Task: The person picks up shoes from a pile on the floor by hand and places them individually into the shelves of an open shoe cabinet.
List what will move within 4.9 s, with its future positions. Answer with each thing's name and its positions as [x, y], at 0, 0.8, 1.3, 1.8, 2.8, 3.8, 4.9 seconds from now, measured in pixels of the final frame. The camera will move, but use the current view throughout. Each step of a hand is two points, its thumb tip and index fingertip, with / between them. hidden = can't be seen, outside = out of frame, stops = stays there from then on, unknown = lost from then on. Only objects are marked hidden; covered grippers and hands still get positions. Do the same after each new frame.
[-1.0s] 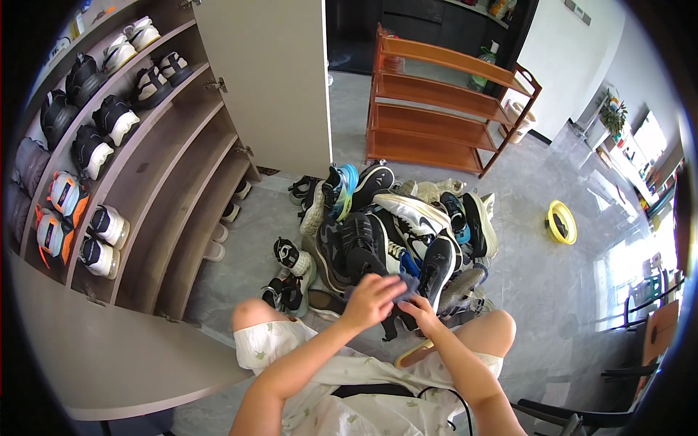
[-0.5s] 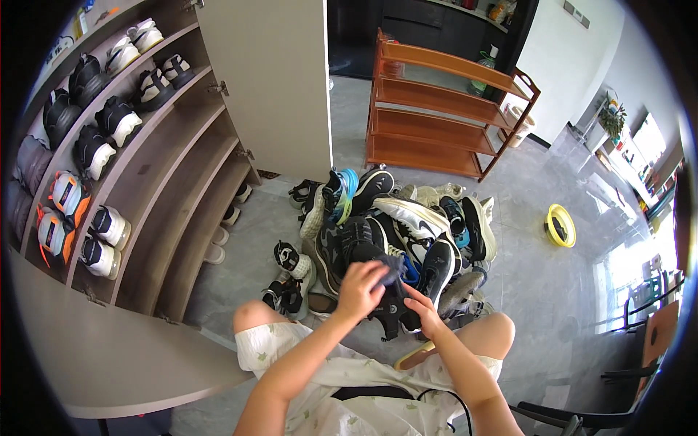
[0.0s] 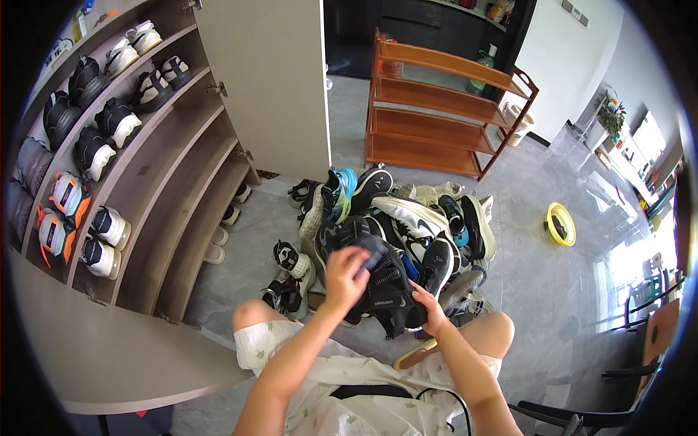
black sneaker: [387, 289] [392, 288] [400, 283] [411, 288] [415, 276] [393, 266] [189, 176]
black sneaker: [352, 233] [352, 233] [352, 233] [352, 233] [352, 233] [360, 240] [161, 201]
dark gray cleaning cloth: [371, 253] [379, 267] [378, 271] [383, 290] [398, 297] hidden hidden
left hand: [363, 269]/[365, 253] [373, 284]/[380, 269] [374, 284]/[375, 269] [385, 293]/[388, 278] [395, 309]/[402, 296] [364, 276]/[349, 272] [193, 222]/[184, 239]
right hand: [413, 293]/[402, 279] [413, 292]/[399, 281] [428, 285]/[408, 281] [421, 284]/[402, 284] [419, 291]/[425, 282] [395, 286]/[406, 278] [214, 191]/[225, 186]

